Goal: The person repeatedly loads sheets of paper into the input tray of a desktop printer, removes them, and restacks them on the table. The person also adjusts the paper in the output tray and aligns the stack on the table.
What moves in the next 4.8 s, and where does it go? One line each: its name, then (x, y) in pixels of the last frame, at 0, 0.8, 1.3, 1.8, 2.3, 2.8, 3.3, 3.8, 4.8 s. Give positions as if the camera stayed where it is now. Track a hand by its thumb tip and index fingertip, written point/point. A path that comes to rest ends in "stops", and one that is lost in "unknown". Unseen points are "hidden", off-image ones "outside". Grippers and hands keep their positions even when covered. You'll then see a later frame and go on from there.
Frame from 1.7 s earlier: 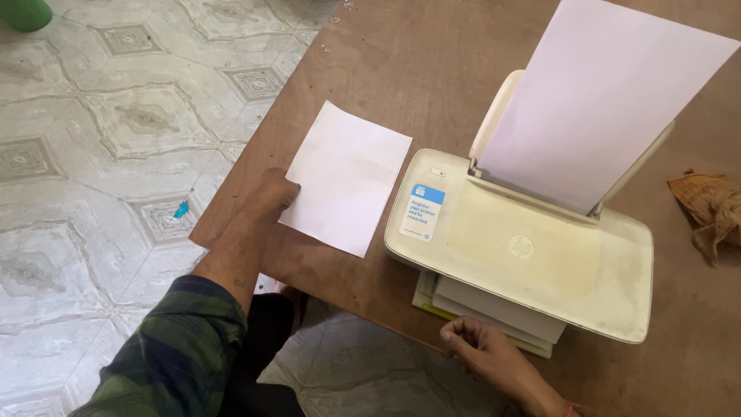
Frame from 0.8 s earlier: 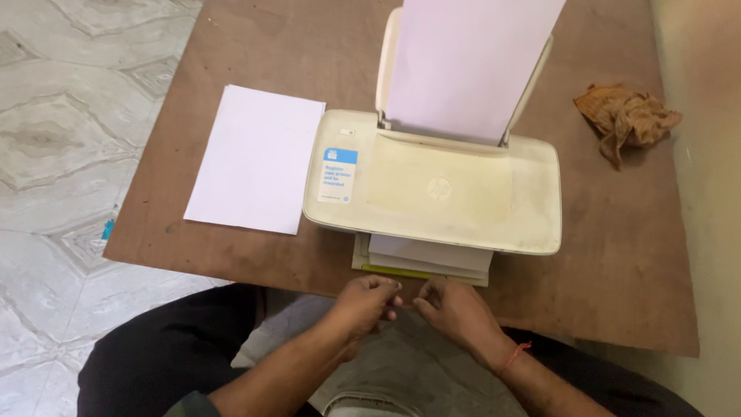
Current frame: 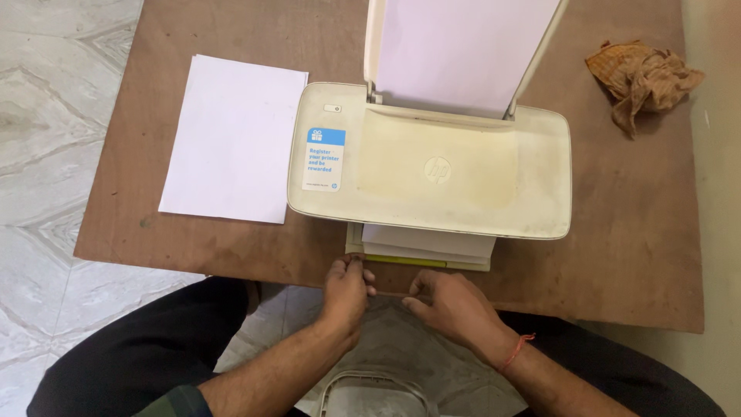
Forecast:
white paper sheet: (424, 253) (424, 253) (424, 253) (424, 253) (424, 253) (419, 253) (415, 263) (418, 286) (419, 293)
left hand: (357, 261)/(365, 259) (359, 258)/(368, 255) (357, 260)/(365, 253) (360, 260)/(370, 252) (371, 255)/(376, 250) (380, 254)/(378, 248) (383, 259)/(386, 258) (386, 265)/(388, 268) (386, 265)/(382, 269)
right hand: (407, 305)/(419, 296) (405, 305)/(417, 296) (405, 306)/(418, 298) (407, 307)/(418, 298) (407, 306)/(419, 297) (424, 270)/(432, 256) (425, 279)/(424, 274) (424, 323)/(424, 319) (439, 338)/(435, 334)

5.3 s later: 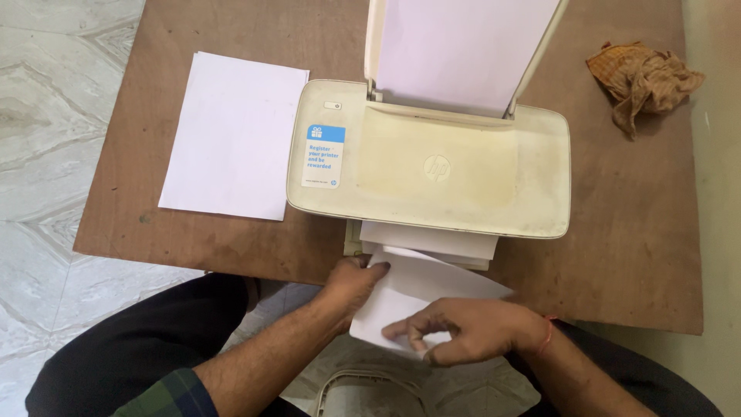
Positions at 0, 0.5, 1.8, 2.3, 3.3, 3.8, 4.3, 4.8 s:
white paper sheet: (426, 297) (423, 299) (348, 180) (325, 158) (257, 139) (258, 139) (247, 142) (241, 132)
left hand: (387, 267)/(384, 271) (405, 248)/(411, 247) (281, 160)/(289, 160) (259, 185)/(248, 164) (179, 168)/(181, 149) (198, 172)/(190, 154) (244, 197)/(239, 181) (397, 285)/(406, 291)
right hand: (433, 359)/(434, 357) (403, 399)/(387, 389) (407, 242)/(405, 235) (383, 249)/(377, 232) (273, 227)/(292, 191) (267, 235)/(285, 194) (281, 281)/(273, 243) (427, 294)/(436, 285)

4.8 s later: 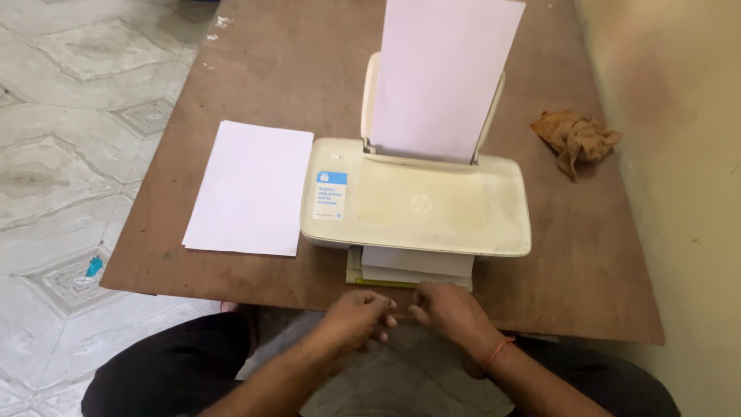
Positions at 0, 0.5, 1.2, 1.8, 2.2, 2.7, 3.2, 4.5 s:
white paper sheet: (417, 273) (417, 273) (405, 264) (403, 262) (404, 262) (404, 260) (402, 265) (407, 280)
left hand: (386, 301)/(394, 307) (382, 290)/(390, 284) (381, 287)/(390, 284) (382, 282)/(391, 279) (384, 280)/(393, 278) (383, 280)/(392, 275) (379, 274)/(395, 275) (377, 266)/(389, 272)
right hand: (412, 310)/(419, 303) (412, 281)/(420, 277) (417, 276)/(422, 274) (415, 272)/(419, 263) (414, 272)/(417, 263) (416, 262)/(416, 263) (414, 274)/(413, 272) (422, 299)/(421, 295)

